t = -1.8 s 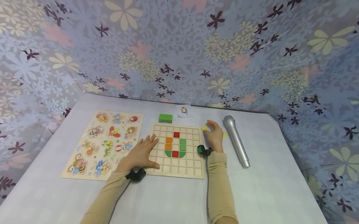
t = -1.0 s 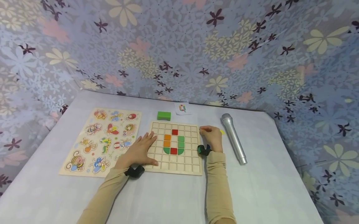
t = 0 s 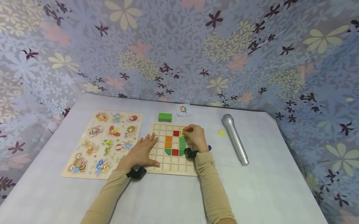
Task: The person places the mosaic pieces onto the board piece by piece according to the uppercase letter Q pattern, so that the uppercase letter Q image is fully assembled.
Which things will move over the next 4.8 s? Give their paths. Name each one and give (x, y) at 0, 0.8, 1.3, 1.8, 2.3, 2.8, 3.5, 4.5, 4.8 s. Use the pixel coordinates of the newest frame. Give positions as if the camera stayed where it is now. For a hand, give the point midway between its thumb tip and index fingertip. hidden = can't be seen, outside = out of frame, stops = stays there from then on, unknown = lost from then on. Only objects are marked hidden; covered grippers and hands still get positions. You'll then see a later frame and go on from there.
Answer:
yellow quarter-circle mosaic piece: (222, 133) (222, 133) (220, 133) (217, 133) (215, 133) (212, 133) (200, 127) (169, 132) (169, 132)
right hand: (188, 131) (206, 125) (220, 130) (217, 129) (221, 132) (217, 130) (201, 125) (173, 131) (172, 132)

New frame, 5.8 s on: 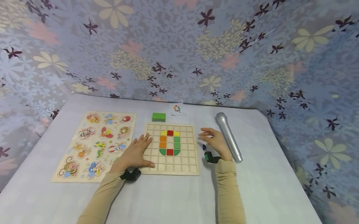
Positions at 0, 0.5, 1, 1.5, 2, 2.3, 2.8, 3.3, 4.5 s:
blue semicircle mosaic piece: (204, 147) (204, 147) (199, 145) (199, 146) (199, 146) (200, 145) (197, 145) (179, 155) hidden
right hand: (204, 132) (208, 142) (207, 142) (203, 145) (203, 146) (204, 144) (203, 144) (186, 153) unknown

